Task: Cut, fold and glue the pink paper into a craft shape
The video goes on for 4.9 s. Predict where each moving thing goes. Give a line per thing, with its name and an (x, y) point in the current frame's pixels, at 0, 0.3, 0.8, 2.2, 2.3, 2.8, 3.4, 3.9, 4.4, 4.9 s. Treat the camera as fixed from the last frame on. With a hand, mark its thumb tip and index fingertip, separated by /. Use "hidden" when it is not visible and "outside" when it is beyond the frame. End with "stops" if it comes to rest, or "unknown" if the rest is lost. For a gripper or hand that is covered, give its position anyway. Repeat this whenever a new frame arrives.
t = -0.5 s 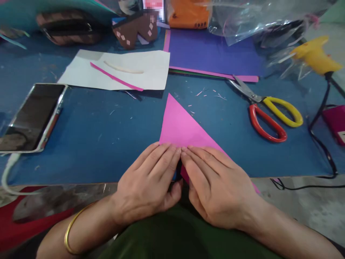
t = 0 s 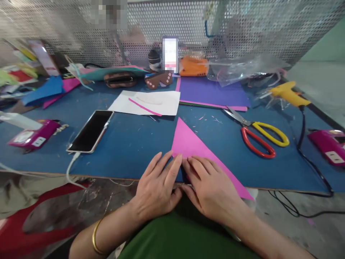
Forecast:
pink folded paper triangle: (197, 150) (196, 150) (197, 149) (193, 150) (193, 149) (193, 149) (193, 148) (194, 149) (192, 148) (188, 145)
left hand: (179, 182)/(181, 157) (164, 169)/(169, 153) (106, 125)/(89, 129) (180, 174)/(183, 159) (180, 174)/(183, 160) (182, 174)/(184, 157) (183, 176)/(179, 159) (180, 174)/(180, 158) (178, 173)/(179, 161) (179, 175)/(181, 158)
right hand: (183, 183)/(182, 160) (184, 181)/(181, 160) (184, 179)/(181, 159) (189, 179)/(184, 165) (188, 178)/(184, 165) (188, 180)/(185, 164) (188, 179)/(184, 163) (186, 177)/(184, 163) (197, 156)/(195, 159) (191, 156)/(193, 158)

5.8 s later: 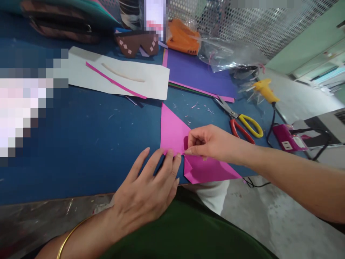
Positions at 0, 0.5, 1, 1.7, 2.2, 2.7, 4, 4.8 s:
pink folded paper triangle: (183, 142) (183, 143) (183, 143) (197, 148) (205, 149) (220, 171) (195, 152) (193, 150)
left hand: (177, 177)/(181, 155) (176, 177)/(181, 155) (175, 177)/(176, 156) (178, 163)/(179, 157) (191, 152)/(196, 142) (229, 146)/(215, 138) (185, 130)/(194, 124) (198, 126)/(190, 123)
right hand: (186, 151)/(191, 154) (187, 151)/(191, 154) (179, 151)/(189, 153) (196, 182)/(188, 166) (226, 157)/(211, 152) (241, 143)/(245, 148) (204, 129)/(203, 132) (209, 131)/(204, 129)

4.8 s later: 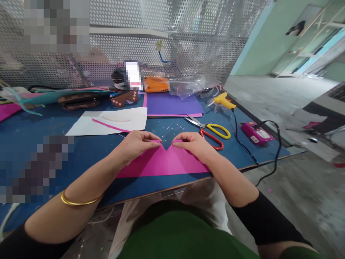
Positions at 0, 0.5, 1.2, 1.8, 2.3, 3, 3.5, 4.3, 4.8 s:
pink folded paper triangle: (166, 162) (165, 164) (162, 136) (162, 154) (162, 153) (163, 153) (162, 155) (160, 155) (158, 156)
left hand: (163, 144)/(162, 143) (164, 147)/(161, 146) (151, 148)/(157, 145) (173, 186)/(171, 166) (173, 184)/(172, 165) (164, 185)/(168, 157) (154, 187)/(160, 173) (158, 189)/(161, 178) (157, 191)/(161, 180)
right hand: (173, 145)/(172, 144) (172, 145)/(172, 146) (174, 141)/(170, 144) (183, 183)/(178, 171) (177, 185)/(174, 171) (171, 184)/(169, 166) (168, 185)/(168, 166) (161, 193)/(161, 172) (160, 184)/(161, 168)

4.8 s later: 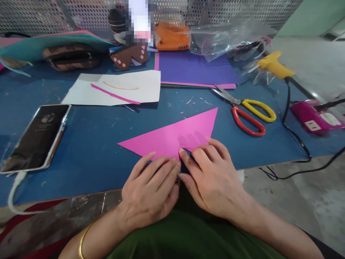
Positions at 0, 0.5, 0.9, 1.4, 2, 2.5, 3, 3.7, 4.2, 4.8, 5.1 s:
left hand: (176, 180)/(180, 167) (176, 180)/(181, 166) (176, 178)/(181, 169) (176, 177)/(178, 165) (179, 179)/(173, 178) (175, 177)/(173, 173) unknown
right hand: (180, 173)/(179, 152) (184, 175)/(179, 154) (181, 171)/(177, 153) (185, 179)/(177, 159) (185, 186)/(177, 165) (187, 184)/(175, 177) (189, 182)/(178, 168) (187, 183)/(174, 169) (184, 179)/(172, 169) (183, 175)/(173, 165) (180, 173)/(171, 166)

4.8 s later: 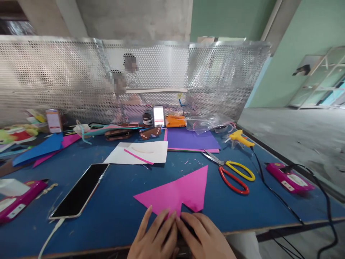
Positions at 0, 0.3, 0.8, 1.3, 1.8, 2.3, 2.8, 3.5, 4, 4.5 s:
pink folded paper triangle: (179, 192) (179, 192) (178, 192) (178, 187) (179, 185) (177, 186) (176, 186) (173, 183) stops
yellow hot glue gun: (240, 139) (240, 139) (240, 139) (240, 139) (240, 139) (239, 136) (238, 135) (222, 191) stops
left hand: (179, 237)/(179, 223) (175, 237)/(177, 224) (183, 242)/(182, 212) (185, 237)/(181, 204) (190, 235)/(188, 202) (190, 236)/(185, 201) (184, 223)/(185, 200) (183, 216)/(189, 198) (183, 217)/(187, 198) (185, 219)/(187, 199)
right hand: (187, 232)/(178, 220) (184, 230)/(177, 222) (184, 234)/(177, 222) (194, 228)/(188, 206) (197, 223)/(190, 201) (238, 140)/(241, 136) (236, 139)/(240, 136) (216, 193)/(208, 193) unknown

